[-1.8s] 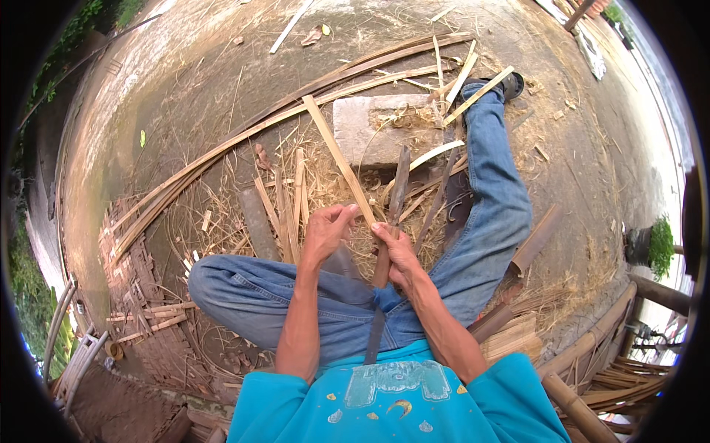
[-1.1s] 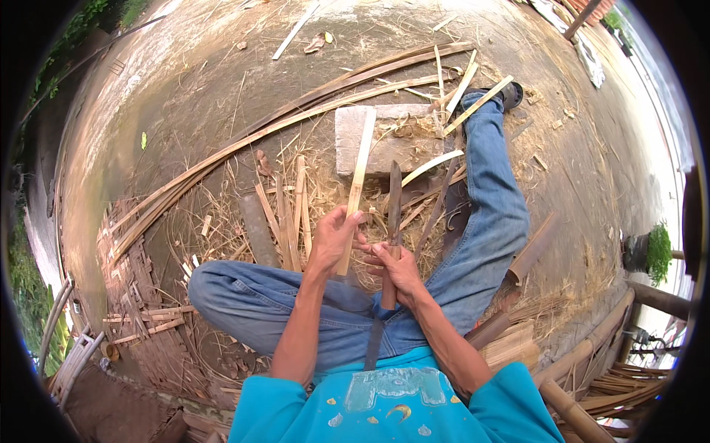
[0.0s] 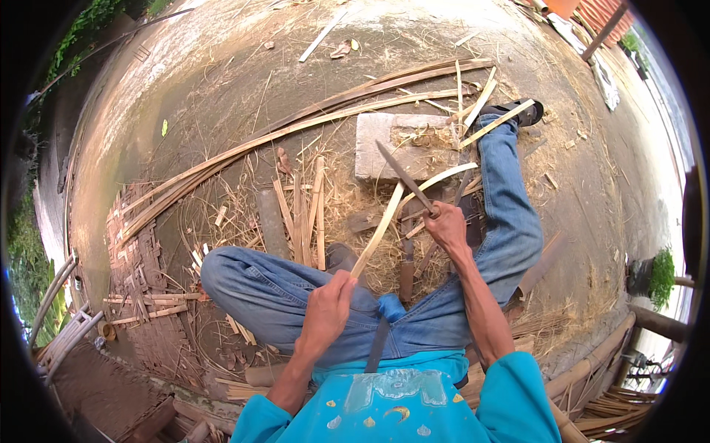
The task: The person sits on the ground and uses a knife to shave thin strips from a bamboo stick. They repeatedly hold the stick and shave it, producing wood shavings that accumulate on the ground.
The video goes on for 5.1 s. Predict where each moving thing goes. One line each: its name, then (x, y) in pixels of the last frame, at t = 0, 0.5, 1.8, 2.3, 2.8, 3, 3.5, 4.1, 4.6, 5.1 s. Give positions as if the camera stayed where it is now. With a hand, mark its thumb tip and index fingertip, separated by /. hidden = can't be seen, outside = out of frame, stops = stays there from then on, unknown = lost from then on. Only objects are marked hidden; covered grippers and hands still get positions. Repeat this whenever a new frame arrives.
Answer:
pale shaved bamboo strip: (374, 241) (175, 280) hidden hidden hidden hidden hidden hidden hidden hidden
knife with reddish wooden handle: (413, 186) (458, 187) (406, 223) (386, 245) (414, 254) (415, 255) (446, 204) (482, 134) (474, 191) (436, 239)
brown bamboo stick: hidden hidden (288, 206) (283, 159) (325, 181) (328, 183) (330, 188) (333, 179) (333, 182) (334, 227)
thin flat bamboo strip: (479, 104) (479, 104) (479, 104) (479, 104) (479, 104) (479, 104) (479, 104) (483, 107) (416, 138) (364, 203)
left hand: (353, 282)/(350, 287) (195, 312)/(196, 310) (307, 219)/(297, 219) (286, 152)/(284, 147) (307, 164)/(308, 157) (309, 164)/(307, 151) (317, 165)/(318, 161) (320, 161)/(324, 164) (327, 157)/(329, 158) (310, 165)/(318, 174)
right hand: (425, 213)/(431, 216) (454, 208)/(461, 214) (378, 231)/(381, 241) (376, 254)/(387, 264) (406, 252)/(398, 264) (408, 255)/(401, 267) (428, 215)/(429, 221) (470, 127)/(471, 133) (475, 183)/(458, 169) (435, 236)/(416, 221)

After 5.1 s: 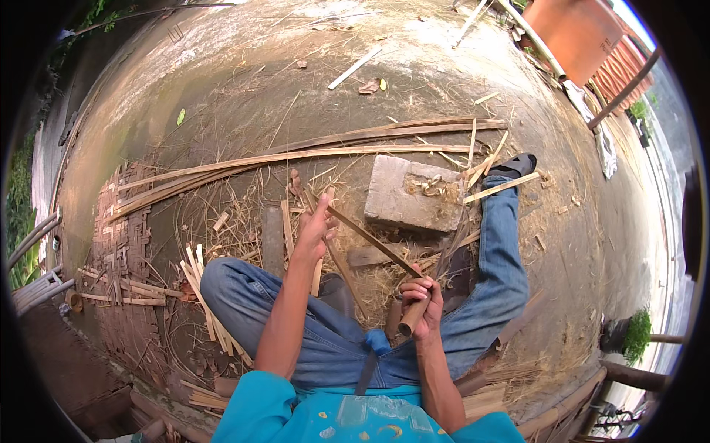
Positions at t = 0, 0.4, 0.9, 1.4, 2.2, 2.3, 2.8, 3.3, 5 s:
knife with reddish wooden handle: (433, 282) (449, 287) (423, 291) (433, 286) (453, 275) (434, 276) (405, 288) (421, 274) (453, 246)
brown bamboo stick: (336, 257) (333, 252) (348, 262) (362, 298) (345, 222) (343, 218) (344, 215) (345, 213) (407, 247)
thin flat bamboo strip: (374, 240) (379, 240) (377, 244) (379, 252) (487, 168) stops
left hand: (325, 194)/(329, 203) (325, 189)/(328, 196) (336, 197)/(341, 209) (355, 208)/(356, 223) (354, 206)/(349, 197) (346, 214)/(342, 196) (341, 197)/(339, 192) (337, 196)/(340, 189) (408, 252)/(409, 237)
right hand: (432, 279)/(417, 264) (439, 270)/(427, 261) (422, 277)/(412, 279) (407, 277)/(402, 276) (429, 271)/(421, 278) (407, 284)/(405, 292) (394, 287)/(388, 300) (410, 275)/(400, 269) (426, 252)/(432, 251)

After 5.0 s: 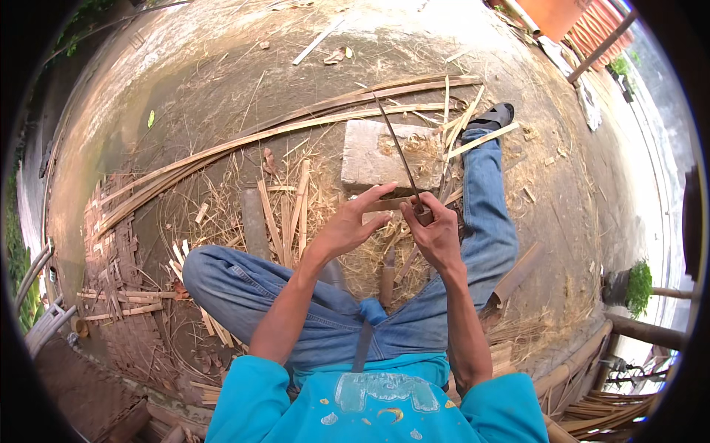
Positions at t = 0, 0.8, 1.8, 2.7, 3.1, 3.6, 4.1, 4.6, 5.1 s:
knife with reddish wooden handle: (407, 172) (416, 219) (440, 150) (429, 233) stops
knife with dark brown handle: (388, 268) (388, 268) (388, 268) (389, 268) (401, 245) (411, 213) (368, 190) (368, 192) (377, 199)
brown bamboo stick: (386, 204) (340, 186) (336, 181) (339, 179) (328, 178) (351, 179) (366, 185) (366, 188) (374, 195)
left hand: (387, 208)/(386, 193) (331, 171)/(330, 154) (341, 174)/(337, 163) (340, 168)/(335, 156) (320, 162)/(321, 151) (361, 186)/(356, 168) (372, 196)/(370, 179) (370, 196)/(371, 180) (375, 201)/(377, 183)
right hand: (406, 207)/(412, 204) (441, 218)/(392, 229) (410, 162)/(411, 165) (378, 274)/(392, 273) (403, 246)/(388, 254) (392, 247)/(398, 213) (393, 196)/(373, 230) (387, 202)/(364, 206) (388, 212)/(383, 192)

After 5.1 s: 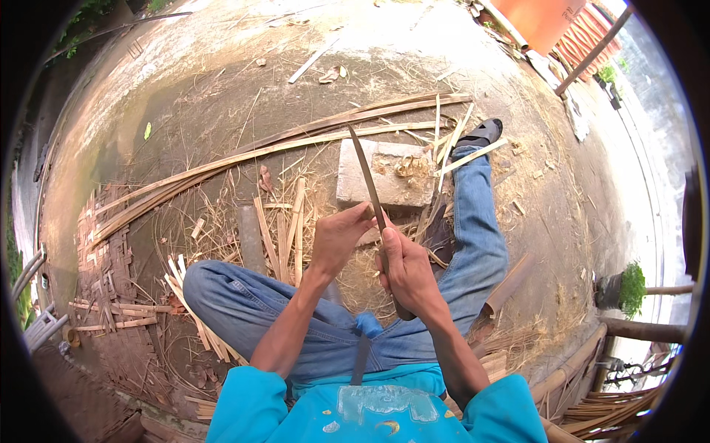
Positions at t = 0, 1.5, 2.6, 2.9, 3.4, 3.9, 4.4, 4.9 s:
knife with dark brown handle: (379, 221) (396, 228) (382, 210) (358, 227) (355, 231) (353, 244) (362, 241) (368, 237)
brown bamboo stick: (369, 216) (375, 212) (382, 179) (356, 210) (350, 212) (341, 217) (338, 201) (341, 193)
left hand: (370, 221)/(373, 204) (395, 184)/(384, 171) (346, 172)/(319, 133) (242, 181)/(254, 169) (235, 182)/(255, 168) (259, 192)/(301, 171) (363, 177)/(357, 179) (364, 160)/(358, 166)
right hand: (385, 232)/(379, 213) (378, 234)/(387, 208) (373, 233)/(387, 232) (359, 250)/(371, 245) (357, 247)/(366, 247) (353, 257)/(367, 259) (362, 255)/(370, 248) (365, 250)/(374, 245)

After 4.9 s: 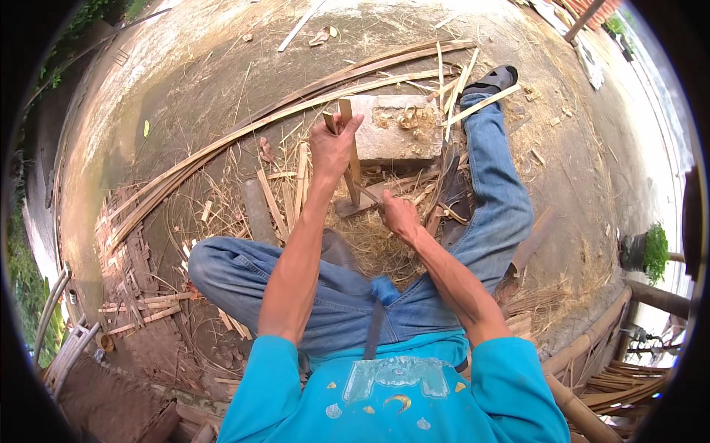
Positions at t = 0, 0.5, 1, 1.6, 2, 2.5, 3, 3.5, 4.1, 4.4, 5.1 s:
knife with dark brown handle: (375, 198) (372, 221) (377, 210) (393, 203) (383, 171) (364, 174) (367, 176) (379, 178) (387, 172) (391, 176) (390, 165)
brown bamboo stick: (341, 155) (318, 170) (284, 185) (323, 167) (341, 173) (352, 168) (357, 170) (368, 171) (370, 179) (373, 184) (356, 168)
pale split bamboo slat: hidden (335, 156) (317, 149) stops
left hand: (360, 118)/(356, 125) (328, 121)/(314, 118) (212, 152)/(245, 144) (306, 145)/(315, 133) (351, 169)/(345, 153) (360, 175)/(359, 160) (363, 177)/(363, 157) (375, 187)/(374, 167) (378, 197)/(358, 165) (366, 198)/(351, 175) (330, 184)/(328, 200)
right hand: (378, 212)/(387, 206) (381, 235)/(390, 225) (376, 229)/(388, 231) (388, 212)/(386, 228) (378, 187)/(370, 171) (374, 181)/(354, 172) (374, 184)/(359, 163) (384, 200)/(374, 173) (395, 189)/(388, 161) (401, 189)/(391, 159) (397, 199)/(383, 173)

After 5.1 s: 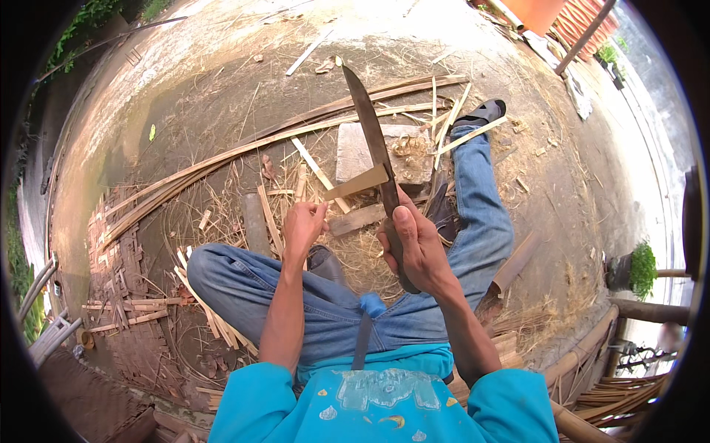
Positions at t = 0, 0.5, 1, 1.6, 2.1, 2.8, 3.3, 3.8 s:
knife with dark brown handle: (386, 183) (379, 197) (362, 182) (358, 184) (367, 193) (360, 199) (354, 209) (344, 237)
brown bamboo stick: (356, 184) (367, 195) (352, 189) (357, 186) (364, 185) (357, 186) (348, 195) (325, 205)
left hand: (327, 202)/(324, 217) (317, 187)/(326, 214) (355, 158)/(351, 190) (354, 164)/(356, 189) (353, 168)/(363, 193) (347, 170)/(357, 190) (334, 180)/(347, 194) (298, 192)/(312, 206)
right hand: (391, 213)/(379, 191) (381, 220)/(377, 200) (367, 216)/(371, 181) (370, 215)/(374, 189) (377, 218)/(378, 199) (370, 222)/(375, 215) (365, 230)/(370, 220) (342, 247)/(349, 241)

